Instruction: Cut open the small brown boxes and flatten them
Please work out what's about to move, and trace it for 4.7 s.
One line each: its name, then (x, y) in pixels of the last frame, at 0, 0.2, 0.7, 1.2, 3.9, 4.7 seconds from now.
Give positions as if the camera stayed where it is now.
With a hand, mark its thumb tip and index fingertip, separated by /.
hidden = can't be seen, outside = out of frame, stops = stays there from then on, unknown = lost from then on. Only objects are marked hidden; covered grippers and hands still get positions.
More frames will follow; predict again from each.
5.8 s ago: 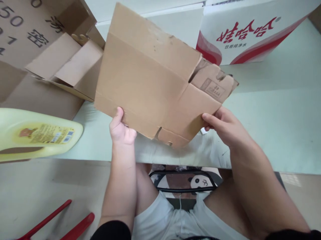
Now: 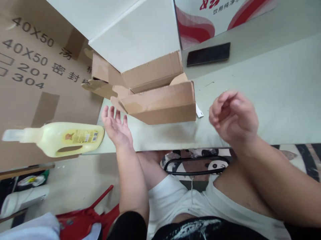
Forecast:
small brown box with clear tape: (155, 97) (152, 100) (166, 116) (159, 111) (167, 89) (170, 115)
white utility knife: (199, 112) hidden hidden hidden (169, 65) (161, 79)
left hand: (107, 118)/(105, 105) (112, 109)/(115, 94) unknown
right hand: (225, 102)/(216, 105) (196, 107)/(198, 93) (186, 139)/(175, 106) (200, 123)/(181, 113) (180, 90)/(173, 93) (175, 87)/(175, 102)

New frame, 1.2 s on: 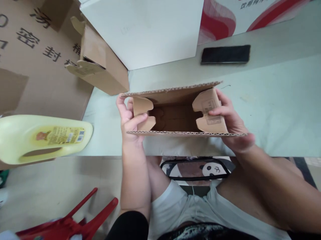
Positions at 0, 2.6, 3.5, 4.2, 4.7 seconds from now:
small brown box with clear tape: (176, 112) (187, 86) (189, 119) (194, 106) (193, 105)
white utility knife: hidden (240, 49) (204, 72) (281, 76) (243, 93)
left hand: (147, 111)/(129, 92) (183, 118)/(180, 114) (98, 168)/(109, 160) (164, 112)/(161, 103) (164, 113)/(161, 104)
right hand: (240, 133)/(208, 117) (252, 89)/(223, 92) (225, 83)/(213, 104) (280, 68)/(272, 73) (242, 84)/(243, 91)

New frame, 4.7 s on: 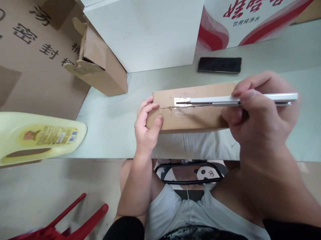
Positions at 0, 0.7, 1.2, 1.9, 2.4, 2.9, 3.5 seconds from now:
small brown box with clear tape: (191, 110) (190, 110) (194, 109) (177, 109) (161, 92) (180, 91) (180, 91)
white utility knife: (236, 101) (223, 107) (265, 101) (249, 67) hidden hidden hidden
left hand: (163, 116)/(160, 107) (163, 116)/(160, 106) (162, 116)/(160, 106) (126, 114)/(131, 103) (122, 109)/(128, 107) (133, 107)/(141, 107) (163, 116)/(147, 104)
right hand: (235, 93)/(236, 99) (215, 104)/(216, 108) (252, 99)/(252, 105) (255, 77)/(240, 72) (202, 106)/(199, 105) (205, 97)/(211, 86) (207, 106)/(197, 93)

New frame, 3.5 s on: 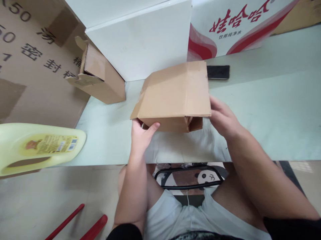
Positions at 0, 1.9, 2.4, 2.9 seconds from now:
small brown box with clear tape: (173, 99) hidden hidden (166, 111)

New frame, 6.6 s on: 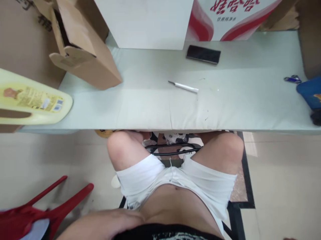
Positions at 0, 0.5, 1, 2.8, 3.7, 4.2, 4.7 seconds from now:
small brown box with printed seam: (86, 50) (86, 50) (86, 50) (174, 90) (169, 85) (166, 86) (172, 72)

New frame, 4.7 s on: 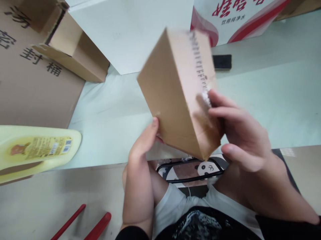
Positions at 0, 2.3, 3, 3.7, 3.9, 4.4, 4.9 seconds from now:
small brown box with printed seam: (182, 93) (182, 111) (178, 109) (178, 109) (178, 109) (178, 109) (184, 112)
white utility knife: hidden (246, 115) (212, 125) (214, 126) (216, 129) (216, 130) (278, 93)
left hand: (155, 118)/(167, 128) (177, 125)/(184, 110) (178, 126)/(182, 112) (179, 126)/(182, 112) (179, 125)/(182, 112) (179, 125)/(182, 112) (172, 125)/(178, 110)
right hand: (214, 143)/(205, 108) (242, 117)/(226, 106) (194, 122)/(191, 116) (195, 126)/(191, 122) (196, 127)/(193, 125) (195, 127)/(191, 124) (293, 115)/(286, 110)

